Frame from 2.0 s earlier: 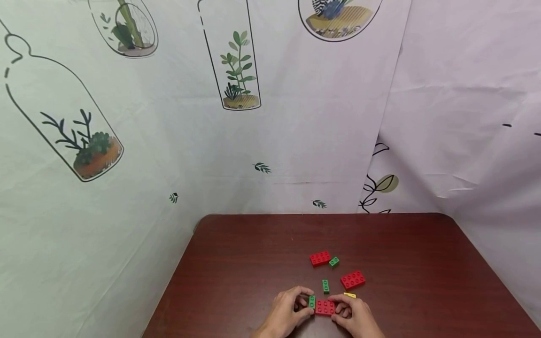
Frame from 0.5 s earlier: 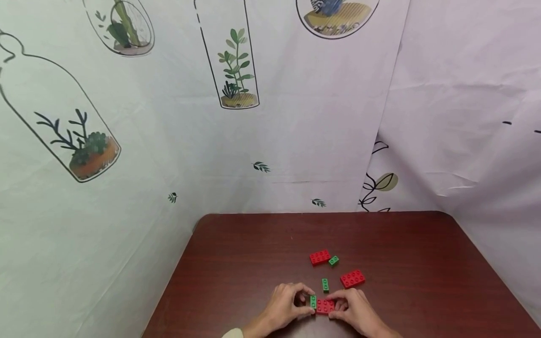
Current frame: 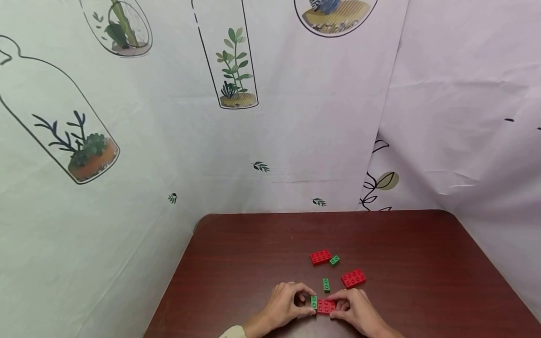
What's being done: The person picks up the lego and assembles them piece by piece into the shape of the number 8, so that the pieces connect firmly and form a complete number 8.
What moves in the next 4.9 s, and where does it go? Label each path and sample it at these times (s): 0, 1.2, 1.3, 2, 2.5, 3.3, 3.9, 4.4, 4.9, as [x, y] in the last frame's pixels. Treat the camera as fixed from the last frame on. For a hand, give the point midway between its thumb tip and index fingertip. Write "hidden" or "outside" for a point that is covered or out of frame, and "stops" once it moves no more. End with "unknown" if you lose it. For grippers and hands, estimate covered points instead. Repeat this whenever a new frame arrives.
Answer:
right hand: [325, 314] [331, 291] [333, 290] [340, 294] [345, 300] [344, 304] [344, 304] [345, 304] [341, 302]

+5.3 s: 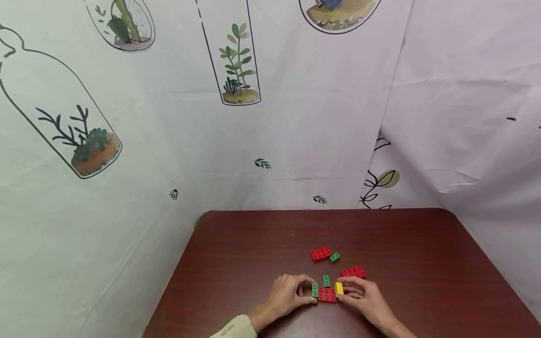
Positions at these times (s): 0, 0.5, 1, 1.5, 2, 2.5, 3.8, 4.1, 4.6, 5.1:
left hand: [315, 298] [315, 298] [315, 298] [315, 297] [315, 297] [315, 298] [316, 297] [315, 297] [306, 281] [310, 263]

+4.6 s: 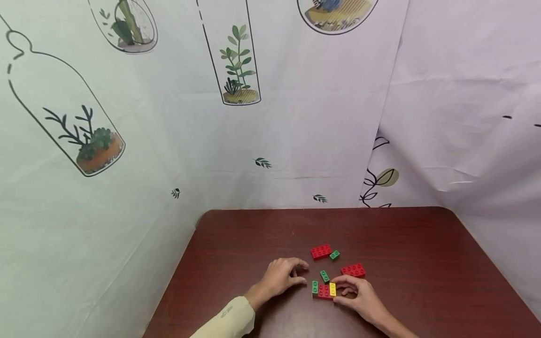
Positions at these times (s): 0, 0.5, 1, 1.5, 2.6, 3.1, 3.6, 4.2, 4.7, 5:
red 2x4 lego brick: [321, 252] [321, 252] [321, 252] [322, 251] [317, 256] [323, 269] [325, 282] stops
left hand: [305, 278] [310, 261] [312, 254] [314, 255] [308, 259] [313, 272] [315, 285] stops

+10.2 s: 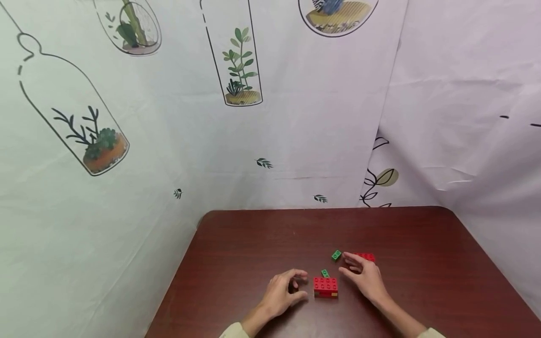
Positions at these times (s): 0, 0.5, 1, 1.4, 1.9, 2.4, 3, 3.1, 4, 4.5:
small green lego brick: [336, 254] [336, 254] [335, 255] [335, 254] [335, 256] [336, 257] [336, 264] [336, 267] [336, 280] [334, 281]
left hand: [305, 289] [303, 289] [304, 290] [304, 289] [306, 292] [310, 292] [314, 290] stops
right hand: [339, 264] [337, 256] [334, 257] [333, 257] [333, 259] [334, 261] [333, 268] [333, 271] [331, 285] [330, 286]

